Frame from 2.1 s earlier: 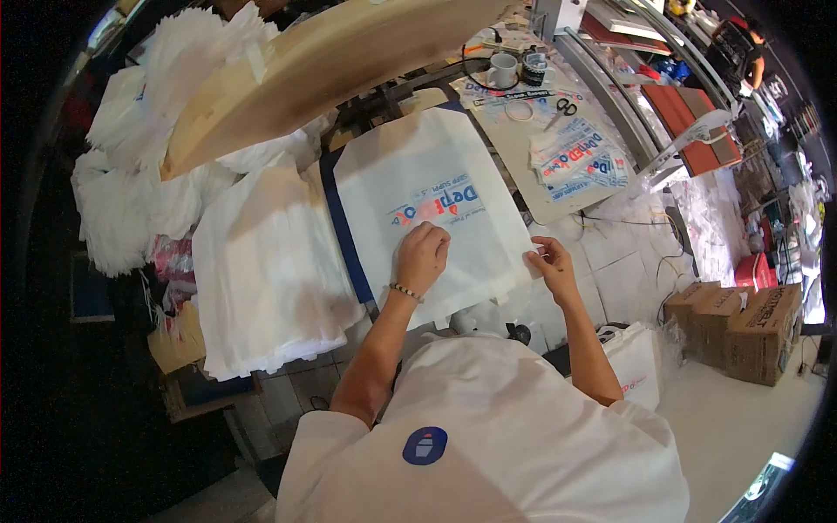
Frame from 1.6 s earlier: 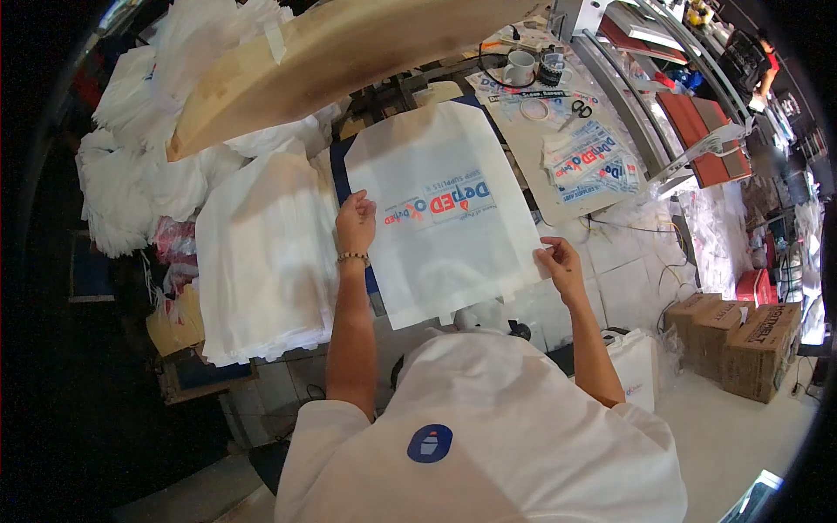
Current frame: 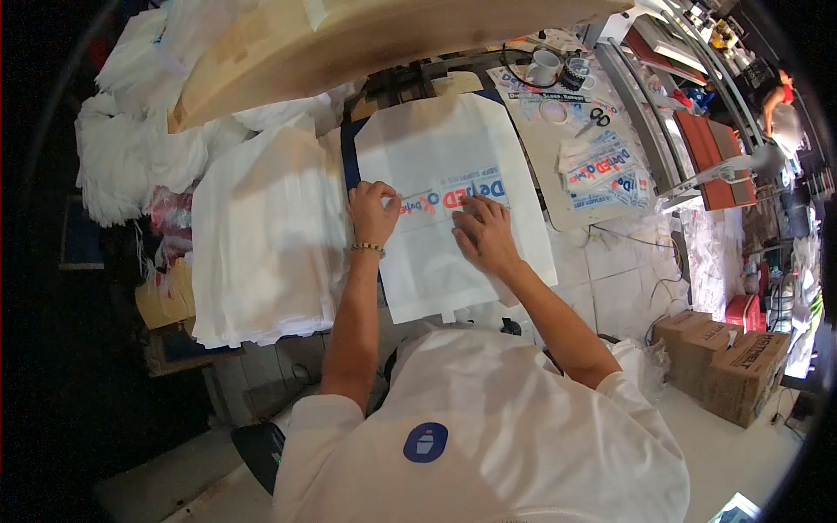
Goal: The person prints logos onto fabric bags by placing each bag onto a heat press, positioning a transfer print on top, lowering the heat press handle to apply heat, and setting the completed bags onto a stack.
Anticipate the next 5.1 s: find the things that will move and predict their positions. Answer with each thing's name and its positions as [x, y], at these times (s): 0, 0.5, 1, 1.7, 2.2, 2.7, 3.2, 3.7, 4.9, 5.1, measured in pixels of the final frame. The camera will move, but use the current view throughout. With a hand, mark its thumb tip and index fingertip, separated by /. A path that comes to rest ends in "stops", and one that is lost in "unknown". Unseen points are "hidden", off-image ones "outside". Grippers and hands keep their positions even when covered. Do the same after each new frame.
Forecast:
heat press upper platen with lever handle: [373, 37] [373, 37] [439, 88] [457, 199] [450, 191] [447, 192] [447, 193] [434, 237] [460, 173] [458, 138]
right hand: [459, 230]/[459, 213] [452, 285]/[448, 272] [504, 320]/[504, 314] [488, 377]/[496, 349] [446, 357]/[466, 313] [446, 355]/[468, 316] [448, 353]/[468, 317] [437, 385]/[505, 297] unknown

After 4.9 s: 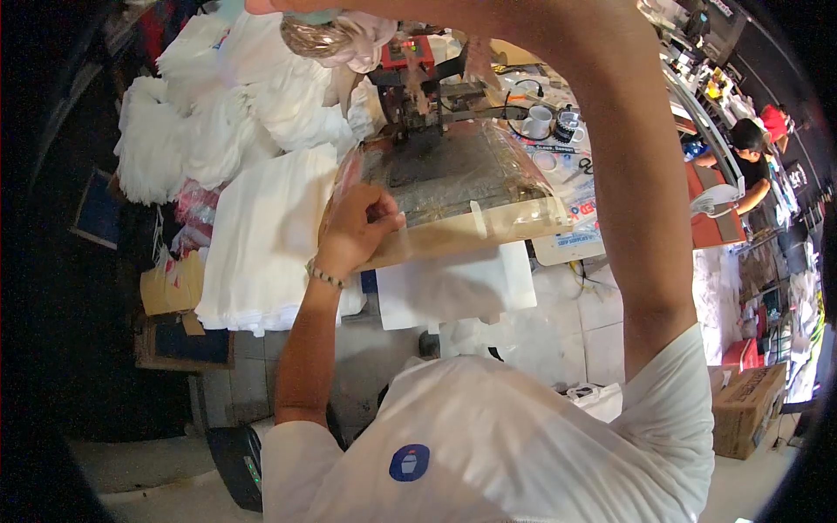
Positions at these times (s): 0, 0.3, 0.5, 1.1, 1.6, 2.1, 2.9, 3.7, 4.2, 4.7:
heat press upper platen with lever handle: [447, 186] [447, 157] [447, 134] [446, 79] [421, 98] [397, 109] [432, 83] [430, 92] [424, 81] [424, 81]
roll of tape: [543, 161] [543, 161] [543, 161] [543, 161] [543, 161] [543, 161] [543, 161] [546, 164] [553, 143] [549, 172]

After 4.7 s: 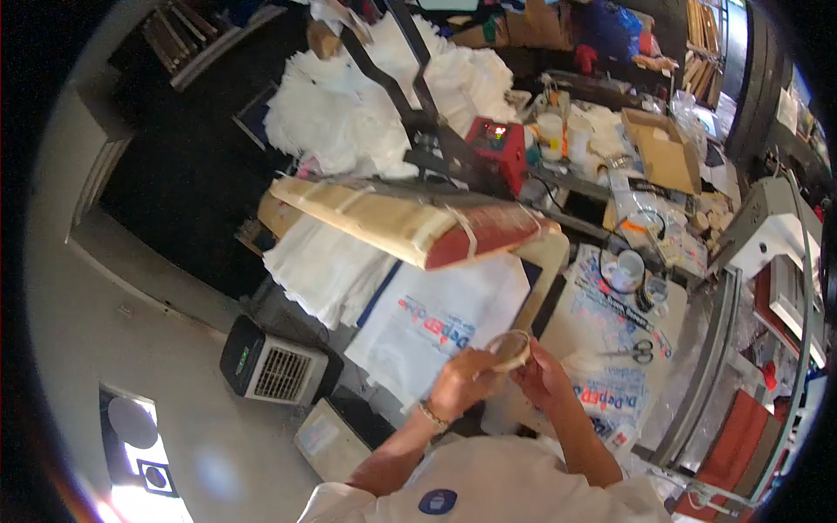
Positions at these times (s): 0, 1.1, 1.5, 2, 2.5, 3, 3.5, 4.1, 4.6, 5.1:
roll of tape: [509, 350] [480, 363] [495, 370] [501, 361] [588, 329] [600, 338] stops
left hand: [491, 370]/[497, 351] [462, 354]/[459, 344] [466, 351]/[464, 345] [467, 347]/[465, 340] [454, 370]/[445, 344] [417, 305]/[413, 301] [413, 298]/[409, 295] [407, 286]/[406, 283] [406, 291]/[408, 283] [402, 305]/[403, 304]
right hand: [537, 337]/[520, 337] [473, 383]/[476, 356] [485, 373]/[483, 350] [491, 365]/[487, 345] [587, 330]/[589, 317] [538, 344]/[539, 333] [435, 355]/[441, 341] [435, 357]/[445, 346] [444, 370]/[453, 359] [445, 370]/[454, 359]

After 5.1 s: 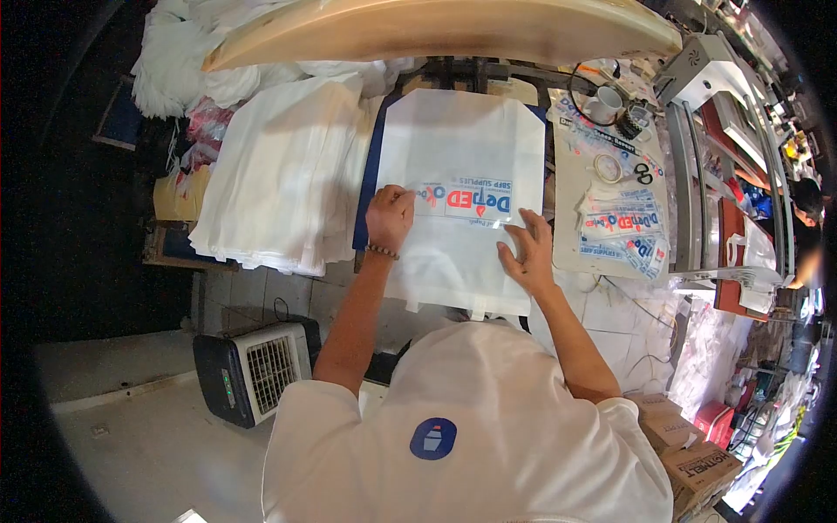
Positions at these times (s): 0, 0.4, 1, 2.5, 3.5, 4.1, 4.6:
clear transfer film piece: [421, 195] [421, 195] [423, 192] [403, 187] [415, 194] [478, 267] [512, 265]
left hand: [411, 194]/[411, 192] [404, 180]/[397, 173] [414, 178]/[409, 175] [397, 192]/[398, 180] [390, 185]/[397, 174] [460, 230]/[458, 228] [497, 331]/[501, 328]
right hand: [504, 243]/[511, 226] [504, 244]/[510, 226] [504, 244]/[511, 225] [407, 183]/[412, 176] [427, 175]/[431, 178] [500, 242]/[497, 243] [548, 242]/[544, 240]

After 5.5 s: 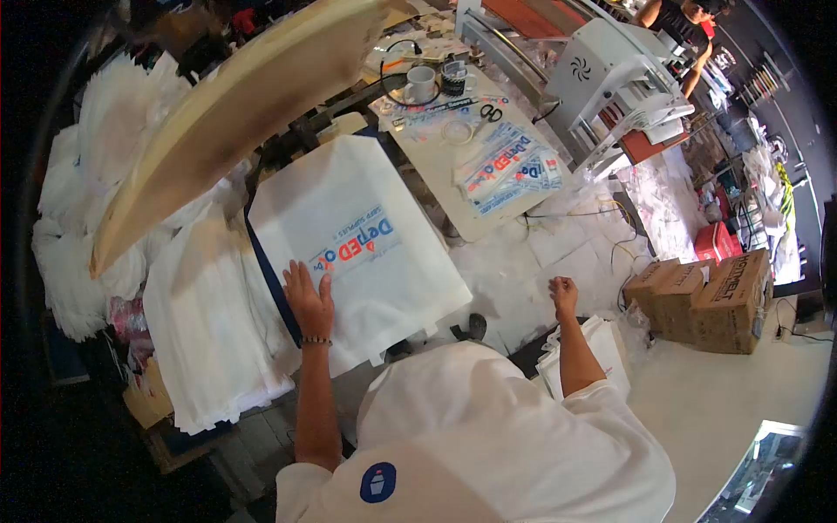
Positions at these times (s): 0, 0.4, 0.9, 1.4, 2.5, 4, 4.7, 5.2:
clear transfer film piece: [543, 298] [530, 272] hidden hidden hidden hidden hidden hidden
small logo transfer print: hidden hidden hidden [486, 108] [367, 292] [317, 267] stops
left hand: [326, 274]/[301, 261] [326, 272]/[294, 261] [333, 274]/[297, 259] [328, 273]/[295, 266] [358, 300]/[335, 286] [308, 271]/[298, 263] stops
right hand: [555, 273]/[554, 274] [543, 242]/[543, 243] [486, 151]/[496, 160] [483, 98]/[502, 93] [384, 282]/[390, 278] [340, 275]/[335, 260] stops

